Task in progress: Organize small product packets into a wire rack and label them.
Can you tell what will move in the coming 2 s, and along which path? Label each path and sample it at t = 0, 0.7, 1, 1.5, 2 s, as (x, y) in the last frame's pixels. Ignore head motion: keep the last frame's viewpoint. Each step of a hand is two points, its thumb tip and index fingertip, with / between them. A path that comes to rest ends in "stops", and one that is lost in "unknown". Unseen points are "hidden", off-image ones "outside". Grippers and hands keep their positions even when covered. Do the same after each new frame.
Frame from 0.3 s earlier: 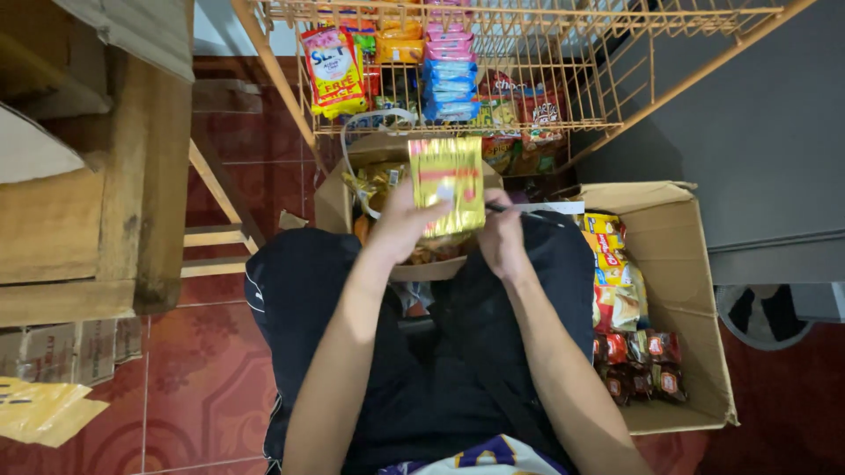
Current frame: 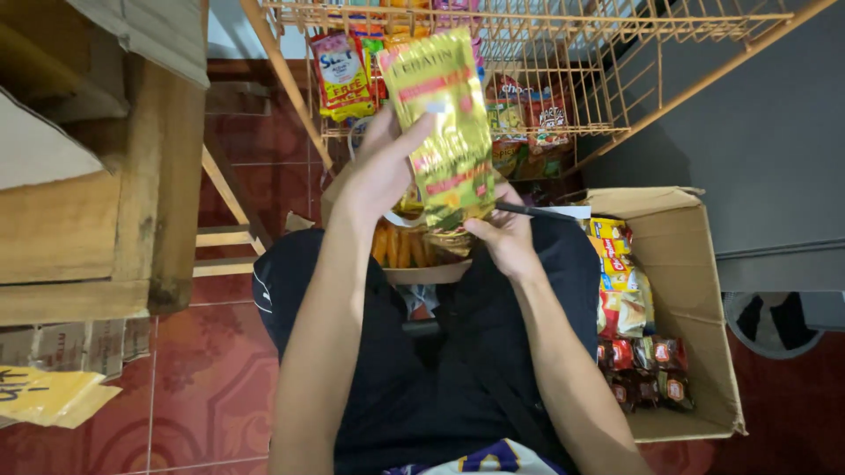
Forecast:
gold foil sachet strip: (441, 135) (409, 225) (395, 244) (393, 225) (433, 200)
long white label strip: (397, 219) (397, 219) (397, 219) (397, 219) (439, 160)
left hand: (426, 119)/(433, 94) (391, 212)/(403, 202) (367, 234)/(383, 216) (363, 207)/(380, 201) (447, 200)/(426, 184)
right hand: (466, 222)/(481, 202) (460, 214)/(457, 200) (473, 224)/(468, 213) (461, 219)/(462, 210) (483, 204)/(496, 198)

